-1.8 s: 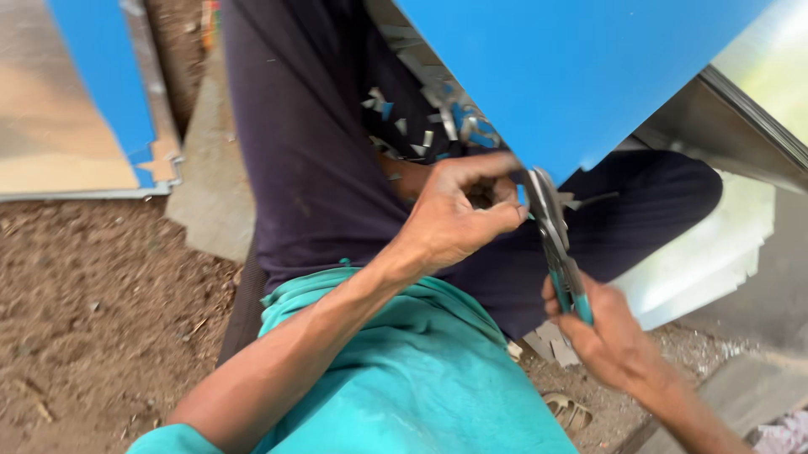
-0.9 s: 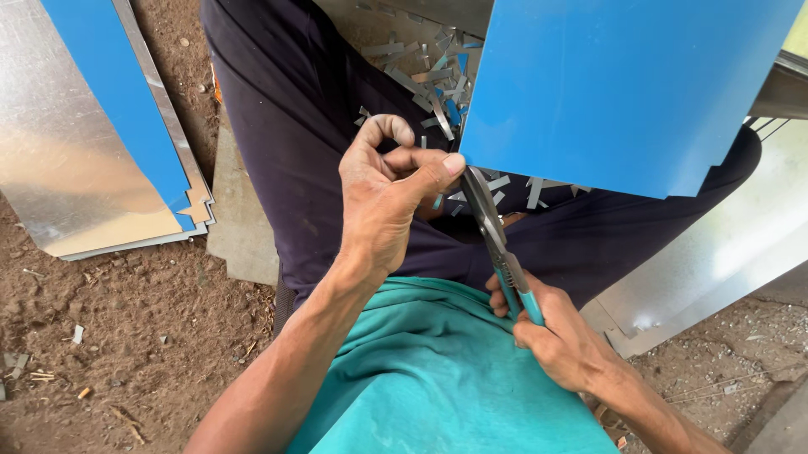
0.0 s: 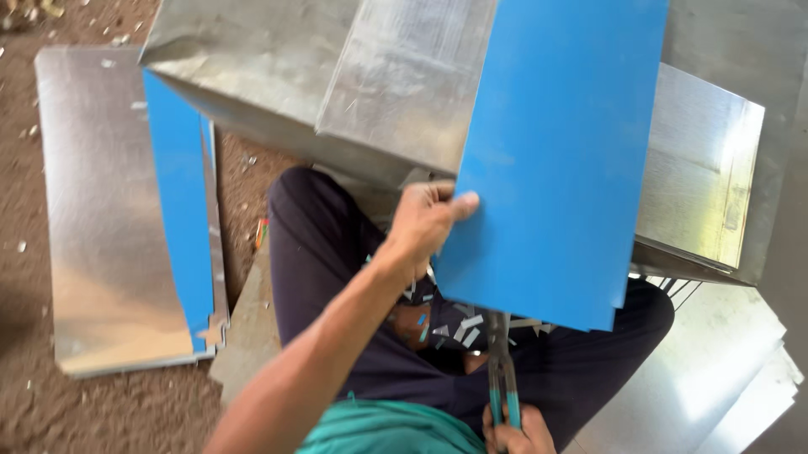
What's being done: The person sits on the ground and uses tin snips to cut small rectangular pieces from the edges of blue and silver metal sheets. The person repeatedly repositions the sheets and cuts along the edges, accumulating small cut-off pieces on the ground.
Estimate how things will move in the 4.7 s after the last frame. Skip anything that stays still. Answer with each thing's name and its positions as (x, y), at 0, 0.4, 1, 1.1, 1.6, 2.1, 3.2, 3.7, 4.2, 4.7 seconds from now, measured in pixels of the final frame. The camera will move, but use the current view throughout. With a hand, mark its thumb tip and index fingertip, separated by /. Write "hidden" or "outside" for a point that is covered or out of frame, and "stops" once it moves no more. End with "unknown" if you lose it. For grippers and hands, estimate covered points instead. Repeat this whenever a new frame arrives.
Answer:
tin snips with teal handles: (501, 366) (460, 334) (447, 340) (451, 339) (492, 352) (470, 347) (496, 323) (510, 321) (508, 321) (508, 312)
blue metal sheet: (562, 151) (319, 178) (173, 234) stops
silver metal sheet: (436, 82) (436, 82) (436, 82) (436, 82) (535, 137) (553, 171) (449, 162) (466, 188) (448, 190) (443, 196)
left hand: (469, 191)/(471, 204) (177, 253)/(187, 295) (337, 144)/(309, 87) (431, 93)/(405, 25) (385, 186)/(386, 175) (416, 237)/(423, 231) (437, 196)/(427, 238) (517, 250)/(520, 245) (509, 249)/(513, 248) (497, 263)/(502, 262)
right hand: (498, 429)/(494, 421) (473, 402)/(460, 397) (454, 414)/(442, 406) (460, 415)/(447, 405) (486, 419)/(478, 405) (455, 424)/(440, 383) (477, 389)/(467, 348) (467, 377)/(470, 324) (467, 375)/(464, 337) (461, 360)/(453, 339)

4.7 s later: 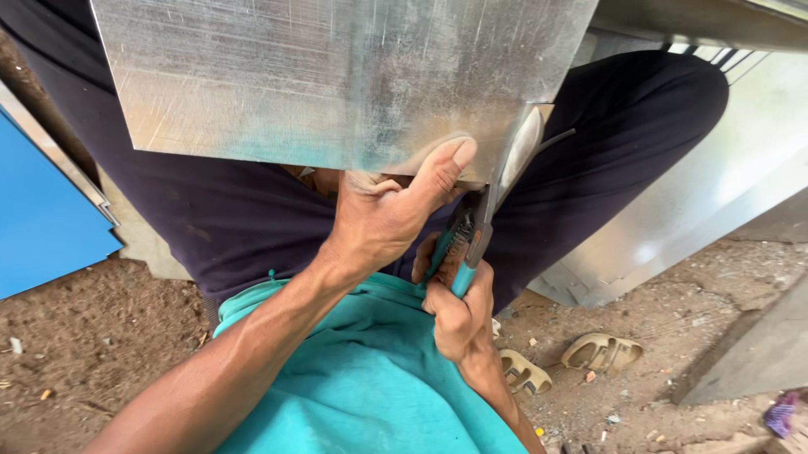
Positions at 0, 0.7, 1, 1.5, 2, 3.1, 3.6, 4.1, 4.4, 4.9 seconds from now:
tin snips with teal handles: (485, 212) (474, 228) (393, 193) (402, 170) (409, 196) (494, 248) (547, 252) (551, 243) (539, 257) (539, 244)
silver metal sheet: (341, 76) (290, 24) (286, 19) (260, 41) (358, 8) outside (484, 43) (494, 67) (490, 77) (480, 79)
left hand: (454, 163)/(462, 154) (247, 154)/(233, 110) (232, 180)/(200, 120) (203, 191)/(179, 136) (297, 166)/(288, 121) (317, 98)/(325, 56) (539, 173)/(537, 178) (584, 187)/(570, 190) (586, 186)/(576, 171) (572, 183)/(563, 171)
right hand: (440, 292)/(424, 266) (482, 309)/(463, 284) (429, 303)/(390, 243) (445, 262)/(431, 243) (418, 313)/(390, 247) (494, 331)/(477, 318) (509, 332)/(493, 284) (514, 310)/(505, 285) (507, 324)/(497, 291) (500, 313)/(489, 297)

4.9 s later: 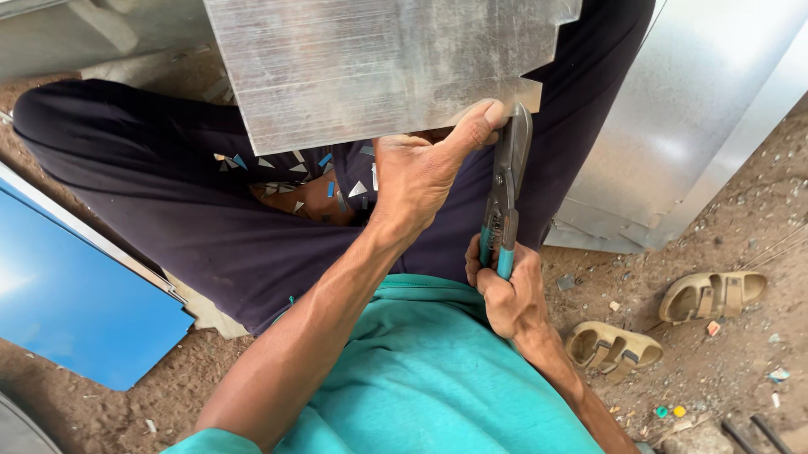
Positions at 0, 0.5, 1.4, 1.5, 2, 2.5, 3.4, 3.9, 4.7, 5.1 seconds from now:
tin snips with teal handles: (505, 195) (426, 238) (503, 247) (504, 234) (477, 218) (452, 197) (536, 213) (444, 205) (477, 203) (500, 192)
silver metal sheet: (385, 63) (484, 41) outside outside (678, 107) stops
silver metal sheet with an orange edge: outside outside outside outside outside outside outside (407, 18) (414, 28) (288, 48)
left hand: (486, 123)/(483, 115) (303, 184)/(301, 161) (460, 118)/(465, 139) (435, 155)/(435, 135) (161, 90)/(176, 104) (279, 220)/(273, 208) (163, 107)/(242, 158) (277, 179)/(293, 163) (248, 64)/(295, 117) (473, 91)/(468, 73)
right hand: (486, 276)/(474, 263) (462, 319)/(435, 279) (510, 292)/(506, 288) (513, 282)/(508, 279) (510, 274)/(500, 277) (516, 267)/(481, 226) (563, 271)/(559, 272) (480, 280)/(454, 255) (507, 267)/(485, 245) (482, 278)/(466, 246)

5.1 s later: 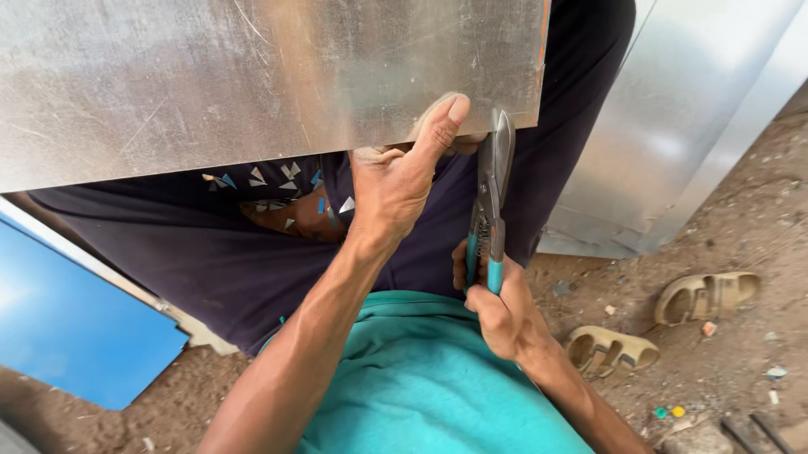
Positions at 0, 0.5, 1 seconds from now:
tin snips with teal handles: (489, 208) (477, 205) (398, 225)
silver metal sheet with an orange edge: (271, 76) (229, 104) (185, 138)
left hand: (456, 113)/(451, 94) (433, 113)/(429, 99) (271, 234)/(227, 179)
right hand: (475, 296)/(458, 264) (466, 296)/(447, 278) (452, 308)/(412, 260)

